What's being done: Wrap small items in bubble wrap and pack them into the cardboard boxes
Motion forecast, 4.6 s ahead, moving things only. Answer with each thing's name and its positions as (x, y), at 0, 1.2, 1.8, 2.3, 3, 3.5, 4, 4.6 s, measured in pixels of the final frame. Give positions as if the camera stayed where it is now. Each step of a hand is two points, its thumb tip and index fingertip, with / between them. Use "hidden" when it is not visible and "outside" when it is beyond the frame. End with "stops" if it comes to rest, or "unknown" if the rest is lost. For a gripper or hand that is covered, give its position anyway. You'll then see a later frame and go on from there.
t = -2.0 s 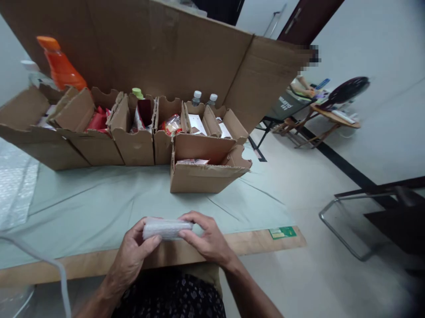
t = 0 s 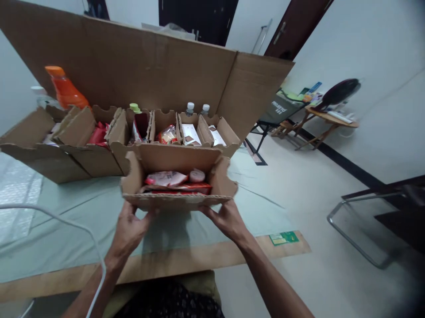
cardboard box with red snack packets: (178, 181) hidden (256, 155) (245, 148) stops
cardboard box with white carton: (221, 134) (221, 134) (221, 134) (221, 134) (223, 144) (260, 222) (210, 192) (174, 167)
left hand: (154, 207)/(144, 191) (185, 224)/(180, 201) (183, 229)/(188, 219) (184, 228)/(189, 221) (182, 228)/(189, 220) (192, 223)/(187, 198) (179, 217)/(166, 195) (127, 226)/(131, 212)

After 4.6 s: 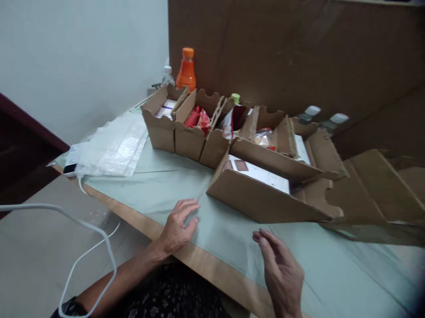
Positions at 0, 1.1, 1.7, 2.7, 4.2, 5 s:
bubble wrap sheet: hidden (97, 146) (191, 227) (154, 229) (155, 181) (180, 227)
left hand: (194, 217)/(201, 207) (168, 202)/(175, 189) (182, 216)/(177, 200) (151, 214)/(162, 221) (97, 140)/(86, 125) (165, 207)/(175, 195)
right hand: (262, 238)/(259, 231) (124, 154)/(110, 151) (208, 255)/(206, 245) (156, 260)/(153, 262) (164, 178)/(168, 176) (183, 272)/(178, 262)

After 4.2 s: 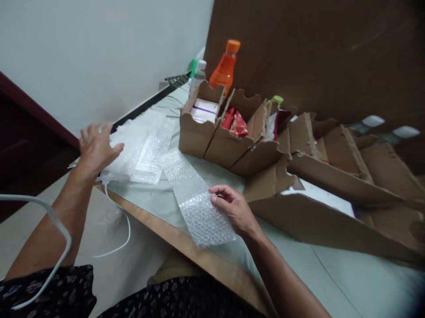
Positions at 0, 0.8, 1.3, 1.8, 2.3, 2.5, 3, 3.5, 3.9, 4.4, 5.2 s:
bubble wrap sheet: (196, 199) (221, 249) (221, 222) (217, 216) (221, 228) (221, 226) (220, 230) (228, 249) (242, 270) (252, 268) outside
left hand: (124, 145)/(111, 127) (203, 226)/(211, 211) (209, 234)/(205, 213) (204, 228)/(202, 206) (208, 244)/(210, 227) (211, 241)/(213, 226) (213, 236)/(214, 223) (237, 266)/(228, 257) (246, 270)/(233, 253) (257, 280)/(245, 257) (258, 260)/(248, 246)
right hand: (209, 197)/(209, 193) (241, 315)/(230, 299) (255, 254)/(239, 234) (226, 259)/(217, 245) (238, 258)/(229, 244) (228, 264)/(221, 252) (227, 260)/(223, 246) (232, 270)/(226, 256) (260, 270)/(255, 260) (259, 291)/(256, 269) outside

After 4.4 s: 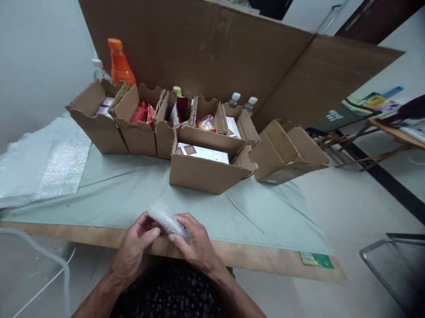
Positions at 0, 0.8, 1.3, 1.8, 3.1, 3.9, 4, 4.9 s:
cardboard box with white carton: (209, 163) (209, 163) (209, 163) (209, 163) (193, 195) (243, 207) (248, 197) (268, 160)
bubble wrap sheet: (167, 221) (248, 155) (243, 160) (239, 165) (239, 165) (239, 165) hidden hidden
left hand: (160, 225)/(161, 215) (176, 214)/(172, 208) (178, 216)/(176, 212) (168, 198)/(161, 179) (168, 216)/(157, 193) (206, 212)/(200, 194) (221, 219)/(219, 192) (216, 229)/(223, 217)
right hand: (170, 234)/(167, 219) (261, 147)/(259, 151) (238, 162)/(234, 164) (269, 179)/(264, 176) (219, 236)/(233, 214) (259, 245)/(291, 219) unknown

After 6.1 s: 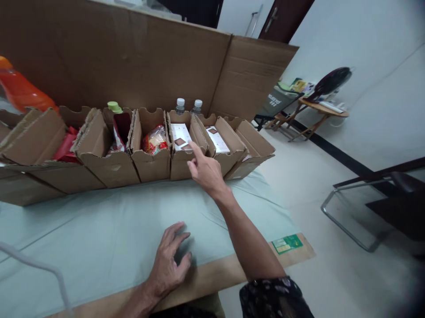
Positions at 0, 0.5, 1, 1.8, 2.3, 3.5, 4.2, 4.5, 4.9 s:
cardboard box with white carton: (186, 145) (227, 233) (184, 216) (122, 189) stops
bubble wrap sheet: outside outside outside outside outside outside (208, 274) (197, 252) (192, 244)
left hand: (183, 252)/(190, 237) (162, 246)/(149, 222) (147, 241)/(142, 225) (96, 259)/(101, 244) (98, 262)/(98, 243) (52, 281)/(48, 266) (195, 230)/(195, 207) outside/(179, 255) (181, 269)/(176, 239)
right hand: (192, 164)/(189, 149) (271, 276)/(262, 256) (213, 240)/(215, 230) (65, 259)/(54, 263) outside outside outside (237, 297)/(230, 294) (222, 263)/(220, 249)

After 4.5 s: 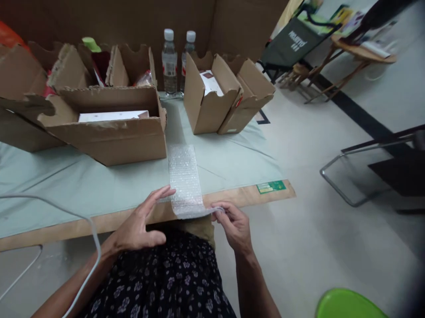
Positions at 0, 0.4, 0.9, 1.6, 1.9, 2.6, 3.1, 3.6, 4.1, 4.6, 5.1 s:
bubble wrap sheet: (186, 184) (184, 182) (183, 179) (180, 181) (182, 180) (179, 180) (176, 194) (174, 163) (150, 76) (157, 115) hidden
left hand: (169, 221)/(170, 183) (173, 198)/(171, 179) (175, 205)/(174, 185) (174, 199)/(174, 185) (172, 188)/(174, 178) (168, 181)/(168, 172) (169, 190)/(170, 184) (143, 181)/(144, 167) (144, 189)/(147, 180) (144, 189)/(148, 181) (146, 188)/(150, 182)
right hand: (216, 211)/(211, 210) (207, 192)/(207, 183) (196, 203)/(188, 200) (192, 199)/(184, 194) (192, 195)/(188, 184) (188, 191)/(183, 179) (184, 199)/(182, 186) (185, 163)/(182, 152) (142, 66)/(145, 64) (150, 105)/(158, 112) (147, 118)/(153, 118)

